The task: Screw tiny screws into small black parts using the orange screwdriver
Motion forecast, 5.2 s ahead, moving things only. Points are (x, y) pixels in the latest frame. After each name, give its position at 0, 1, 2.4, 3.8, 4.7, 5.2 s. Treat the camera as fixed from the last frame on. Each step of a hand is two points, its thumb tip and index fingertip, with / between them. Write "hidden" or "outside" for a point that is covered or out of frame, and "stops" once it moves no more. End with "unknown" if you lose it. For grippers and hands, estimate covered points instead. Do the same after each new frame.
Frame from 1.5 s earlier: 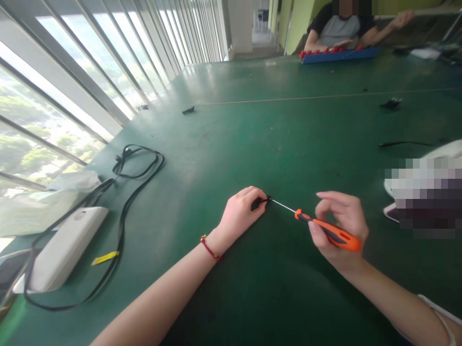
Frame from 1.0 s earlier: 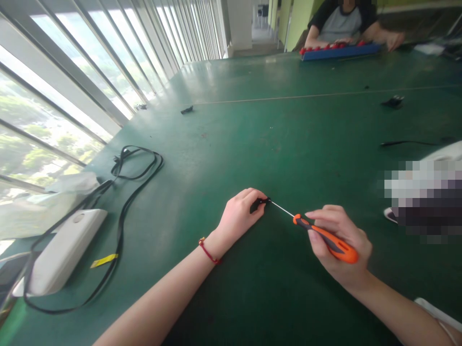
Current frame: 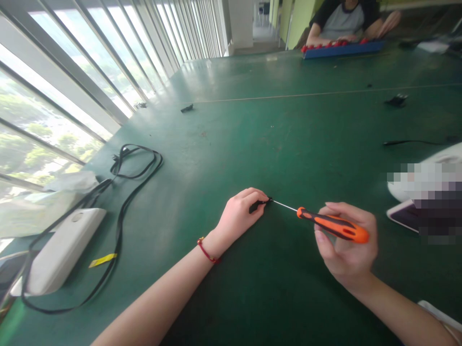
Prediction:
orange and black screwdriver: (330, 223) (328, 238) (328, 238) (329, 240) (327, 235) (327, 243)
right hand: (316, 230)/(331, 207) (313, 233)/(316, 222) (311, 231)/(313, 217) (310, 236)/(309, 222) (312, 237)/(324, 212) (308, 238)/(309, 221)

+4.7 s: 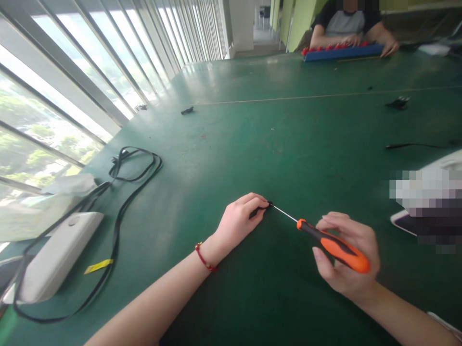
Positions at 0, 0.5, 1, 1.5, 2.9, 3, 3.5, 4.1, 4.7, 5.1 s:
orange and black screwdriver: (330, 244) (329, 252) (329, 247) (329, 254) (326, 256) (326, 252) (323, 235) (328, 245) stops
left hand: (261, 210)/(269, 210) (262, 209)/(268, 210) (262, 210)/(270, 208) (263, 210)/(269, 208) (263, 210)/(269, 208) (262, 209)/(269, 208) (268, 213)/(269, 198) (263, 205)/(265, 202) (264, 209)/(267, 207) (264, 211)/(269, 209)
right hand: (314, 245)/(327, 220) (309, 246)/(311, 229) (313, 241)/(316, 232) (311, 246)/(328, 227) (307, 242)/(309, 231) (305, 242)/(302, 240) (306, 231)/(304, 223) (307, 236)/(310, 238) (308, 239)/(309, 241) (308, 240)/(313, 237)

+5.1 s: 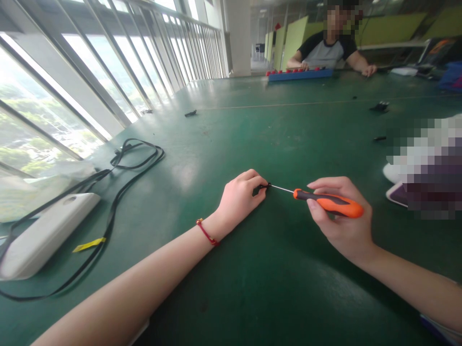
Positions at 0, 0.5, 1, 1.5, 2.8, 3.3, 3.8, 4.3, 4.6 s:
orange and black screwdriver: (325, 201) (324, 209) (323, 210) (324, 200) (322, 212) (321, 199) (323, 213) stops
right hand: (306, 200)/(311, 192) (306, 205)/(312, 184) (302, 204)/(302, 197) (307, 206)/(314, 182) (304, 207)/(304, 197) (307, 206)/(315, 182) (301, 208)/(305, 188) (303, 204)/(303, 193) (301, 206)/(302, 194)

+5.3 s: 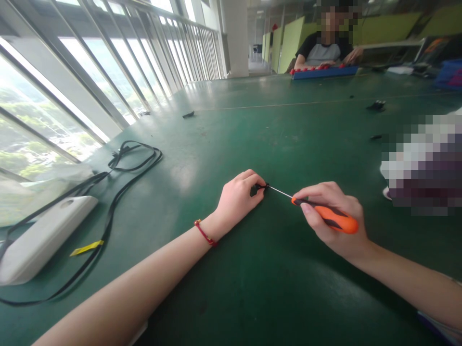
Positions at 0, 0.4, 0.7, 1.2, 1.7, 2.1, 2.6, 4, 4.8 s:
orange and black screwdriver: (322, 212) (306, 203) (297, 207) (306, 195) (304, 199) (304, 196) (301, 197) (301, 200) (296, 199)
small black plastic part: (259, 187) (255, 184) (254, 183) (274, 194) (279, 196) (263, 190) (201, 148) (166, 167) (166, 166)
left hand: (260, 190)/(264, 189) (259, 185)/(261, 184) (260, 184)/(260, 182) (275, 195)/(278, 194) (279, 199)/(280, 196) (263, 194)/(264, 194) (204, 152)/(203, 152) (164, 167)/(162, 164) (167, 167)/(165, 165)
right hand: (301, 206)/(297, 204) (291, 204)/(288, 198) (284, 212)/(280, 202) (287, 199)/(284, 190) (287, 202)/(283, 197) (289, 200)/(284, 193) (288, 203)/(282, 196) (288, 205)/(282, 199) (283, 205)/(278, 199)

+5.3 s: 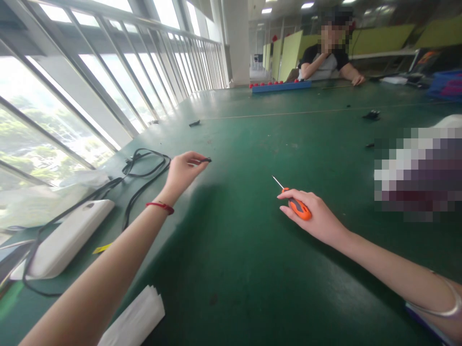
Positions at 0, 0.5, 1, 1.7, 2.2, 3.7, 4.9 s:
orange and black screwdriver: (295, 204) (297, 203) (316, 207) (327, 216) (326, 214) (329, 220) (327, 220)
small black plastic part: (204, 161) (263, 198) stops
left hand: (208, 165)/(205, 163) (267, 201)/(270, 199) (269, 200)/(271, 199) (264, 202)/(268, 201) stops
right hand: (281, 209)/(279, 203) (285, 208)/(282, 193) (296, 205)/(293, 200) (303, 209)/(305, 211) (303, 209)/(305, 211) (300, 208)/(303, 208) (298, 209)/(301, 208)

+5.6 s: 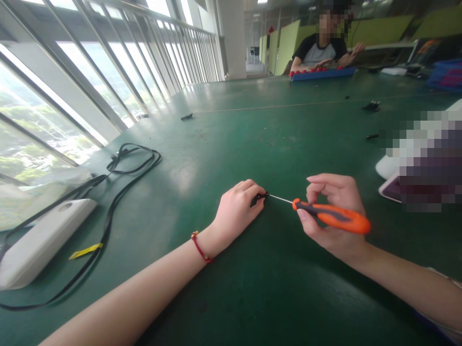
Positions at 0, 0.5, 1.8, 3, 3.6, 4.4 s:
orange and black screwdriver: (328, 214) (326, 221) (325, 224) (325, 220) (323, 208) (322, 202)
right hand: (297, 209)/(309, 183) (296, 211)/(299, 197) (294, 213)/(297, 213) (299, 212)/(302, 194) (301, 208)/(303, 196) (301, 206)/(308, 183)

